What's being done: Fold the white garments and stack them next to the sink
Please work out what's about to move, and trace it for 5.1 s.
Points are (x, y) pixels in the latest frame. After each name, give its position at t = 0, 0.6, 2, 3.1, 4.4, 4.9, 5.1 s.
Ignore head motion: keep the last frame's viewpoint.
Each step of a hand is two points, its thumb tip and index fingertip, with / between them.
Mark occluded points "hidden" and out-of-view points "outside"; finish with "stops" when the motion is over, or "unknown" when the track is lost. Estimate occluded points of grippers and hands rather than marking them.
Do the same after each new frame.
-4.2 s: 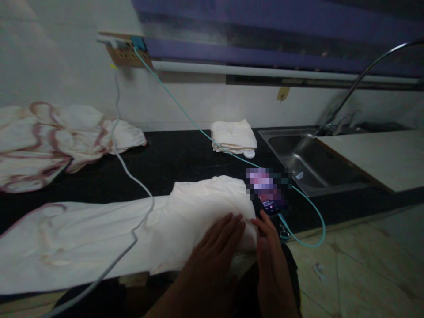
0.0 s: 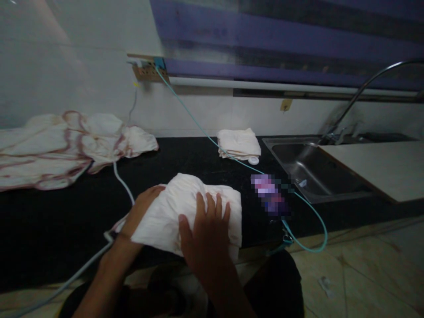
white garment: (189, 212) (198, 216) (224, 207) (226, 211) (258, 141) (234, 138) (234, 138)
right hand: (184, 217)/(198, 195) (156, 218)/(170, 193) (197, 206)/(207, 210) unknown

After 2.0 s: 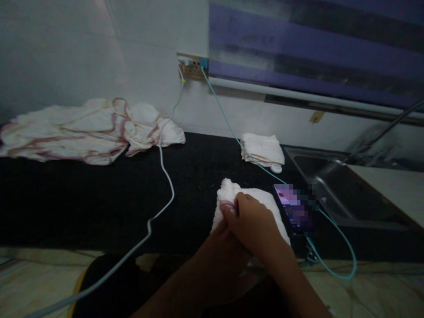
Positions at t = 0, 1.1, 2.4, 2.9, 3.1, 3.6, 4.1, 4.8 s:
white garment: (250, 210) (255, 214) (286, 150) (256, 142) (256, 142) (267, 141) stops
left hand: (258, 278)/(269, 230) (234, 195)/(237, 189) (280, 134)/(283, 138) unknown

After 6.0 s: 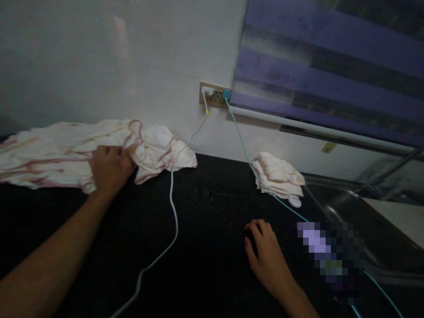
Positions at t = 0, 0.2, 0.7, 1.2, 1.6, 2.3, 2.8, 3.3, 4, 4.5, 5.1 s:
white garment with pink trim: (73, 159) (77, 160) (110, 184) (105, 197) (100, 206) (195, 233) (200, 235) (219, 234) (236, 248) (248, 275) (251, 286)
left hand: (128, 151)/(125, 149) (145, 152)/(143, 152) (224, 210)/(224, 211) unknown
right hand: (250, 239)/(243, 232) (250, 239)/(242, 232) (250, 239)/(243, 233) (250, 240)/(244, 232) (250, 240)/(244, 232) (269, 238)/(262, 222) (258, 242)/(258, 255) (259, 248)/(272, 274) (267, 253)/(271, 270) unknown

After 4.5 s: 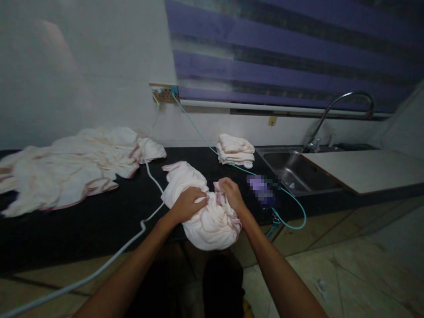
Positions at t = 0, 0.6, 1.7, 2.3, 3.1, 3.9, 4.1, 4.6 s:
left hand: (209, 199)/(205, 205) (206, 195)/(197, 209) (195, 187)/(192, 180) (203, 188)/(201, 191) unknown

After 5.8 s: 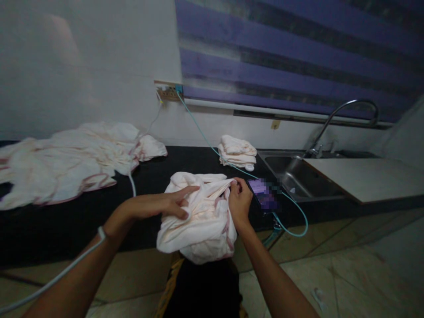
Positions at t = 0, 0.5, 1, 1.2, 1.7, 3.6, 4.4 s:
white garment with pink trim: (201, 217) (199, 215) (183, 211) (185, 217) (214, 218) (191, 238) (193, 231)
left hand: (185, 215)/(200, 192) (196, 189)/(187, 182) (186, 157)/(189, 161) (189, 151)/(193, 153) (208, 194)/(210, 187) (155, 197)/(151, 188) (160, 195)/(151, 192)
right hand: (234, 181)/(230, 181) (211, 194)/(212, 183) (193, 235)/(195, 216) (189, 232)/(190, 210) (228, 194)/(225, 188) (219, 208)/(217, 197) (244, 171)/(243, 174)

